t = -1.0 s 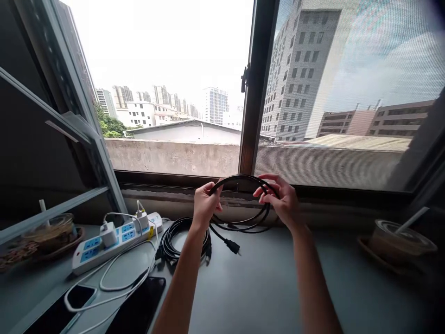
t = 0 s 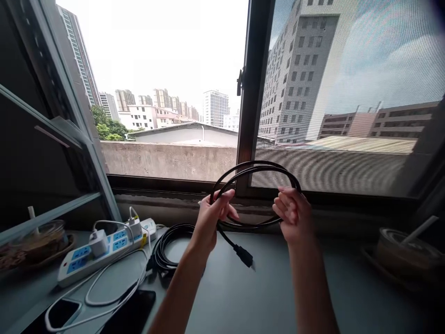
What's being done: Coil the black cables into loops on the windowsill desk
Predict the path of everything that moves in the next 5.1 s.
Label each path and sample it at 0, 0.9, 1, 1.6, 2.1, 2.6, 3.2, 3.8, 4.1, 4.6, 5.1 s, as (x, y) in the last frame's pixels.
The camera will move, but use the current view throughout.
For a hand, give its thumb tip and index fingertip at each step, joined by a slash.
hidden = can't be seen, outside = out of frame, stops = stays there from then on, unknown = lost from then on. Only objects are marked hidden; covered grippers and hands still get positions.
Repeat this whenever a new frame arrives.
black HDMI cable: (254, 197) (256, 208) (254, 209) (251, 186) (248, 205) (236, 202) (237, 203) (236, 212) (233, 209) (231, 211) (253, 215)
left hand: (235, 192)/(220, 215) (252, 212)/(255, 239) (261, 218)/(270, 247) (231, 190)/(223, 183) (233, 191)/(232, 194) (222, 191)/(221, 192) (216, 186)/(217, 186) (209, 185)/(208, 190) (208, 182)/(205, 193) (211, 181)/(212, 193) (241, 213)/(242, 204)
right hand: (276, 189)/(293, 209) (262, 202)/(281, 227) (260, 208)/(282, 233) (269, 184)/(277, 202) (262, 190)/(268, 175) (258, 190)/(262, 184) (247, 198)/(260, 211) (255, 199)/(259, 232) (249, 206)/(261, 172) (256, 195)/(251, 175) (279, 188)/(278, 170)

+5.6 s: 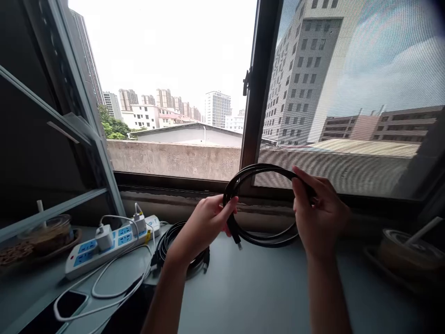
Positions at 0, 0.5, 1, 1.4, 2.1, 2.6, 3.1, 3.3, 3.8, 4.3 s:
black HDMI cable: (263, 205) (255, 205) (258, 220) (254, 249) (251, 260) (250, 260) (249, 260) (254, 266) stops
left hand: (239, 201)/(236, 216) (229, 183)/(226, 196) (240, 205)/(236, 216) (236, 236)/(231, 245) (272, 289)/(266, 264) (263, 300)/(269, 277) (264, 291)/(271, 285) (261, 265)/(259, 258) (210, 220)/(207, 223) (214, 223)/(209, 228)
right hand: (295, 183)/(294, 168) (276, 194)/(279, 175) (272, 215)/(270, 202) (267, 242)/(265, 239) (249, 235)/(247, 233) (246, 239)/(246, 237) (259, 230)/(255, 227) (269, 221)/(264, 217) (258, 231)/(252, 225) (239, 238)/(237, 235)

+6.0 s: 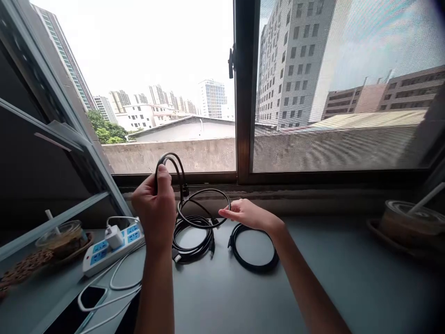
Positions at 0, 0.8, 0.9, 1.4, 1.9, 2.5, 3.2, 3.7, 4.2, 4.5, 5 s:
black HDMI cable: (190, 193) (186, 183) (190, 186) (238, 210) (239, 254) (234, 263) (257, 260) (266, 245) (268, 234) (268, 223) (266, 218)
left hand: (167, 167)/(172, 192) (117, 177)/(142, 204) (92, 181)/(123, 209) (103, 180)/(126, 208) (169, 190)/(171, 226) (177, 206)/(190, 249) (223, 202)/(230, 254) (241, 215)/(227, 202) (234, 202)/(241, 188) (226, 195)/(223, 226) (244, 198)/(243, 228)
right hand: (220, 213)/(228, 221) (265, 166)/(257, 193) (289, 158)/(286, 188) (378, 174)/(376, 159) (292, 261)/(262, 199) (248, 238)/(224, 211) (252, 277)/(247, 193) (284, 214)/(270, 189) (306, 218)/(313, 202) (298, 206)/(305, 185) (281, 208)/(323, 249)

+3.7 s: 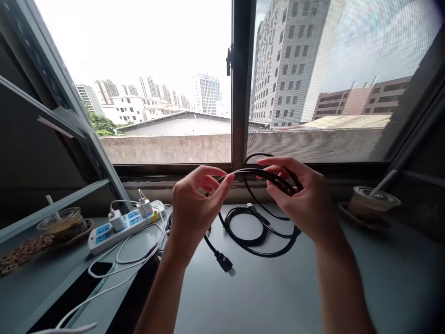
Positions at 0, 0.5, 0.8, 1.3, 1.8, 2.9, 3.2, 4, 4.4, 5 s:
black HDMI cable: (254, 206) (256, 197) (256, 189) (255, 189) (264, 190) (237, 198) (242, 200) (231, 194) (229, 195) (228, 206)
left hand: (237, 181)/(225, 176) (231, 177)/(236, 168) (225, 170)/(222, 195) (238, 177)/(237, 200) (258, 194)/(261, 215) (217, 176)/(220, 163) (230, 179)/(230, 170) (229, 177)/(219, 191) (219, 176)/(200, 202) (219, 175)/(203, 197)
right hand: (269, 184)/(259, 164) (281, 179)/(281, 158) (277, 173)/(280, 153) (265, 173)/(292, 200) (263, 184)/(293, 217) (240, 183)/(243, 157) (256, 170)/(246, 164) (247, 180)/(253, 186) (235, 198)/(241, 200) (237, 195)/(251, 217)

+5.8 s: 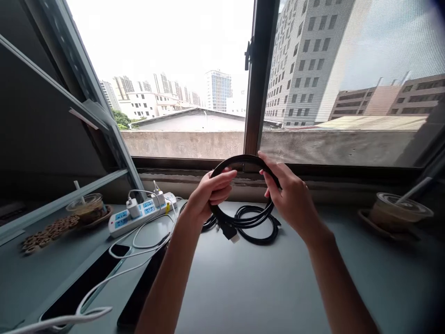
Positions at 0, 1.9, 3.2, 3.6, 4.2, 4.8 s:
black HDMI cable: (244, 192) (258, 220) (255, 217) (253, 216) (258, 218) (255, 220)
right hand: (265, 174)/(259, 154) (266, 212)/(267, 211) (268, 207)/(267, 205) (268, 216)/(268, 210) (269, 210)/(278, 212) (331, 180)/(324, 185)

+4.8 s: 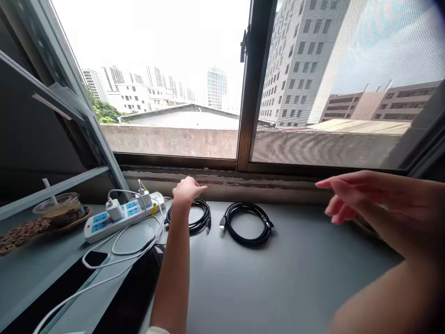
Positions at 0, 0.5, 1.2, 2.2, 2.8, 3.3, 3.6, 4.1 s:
black HDMI cable: (191, 216) (186, 218) (164, 184) (259, 182) (259, 177) (253, 176) (258, 164) (241, 184)
left hand: (208, 187)/(202, 194) (205, 202)/(200, 205) (173, 160)/(178, 173) (250, 171)/(249, 168) (173, 141)/(180, 157) (103, 158)/(126, 171) (138, 138)/(150, 130) (210, 164)/(210, 142)

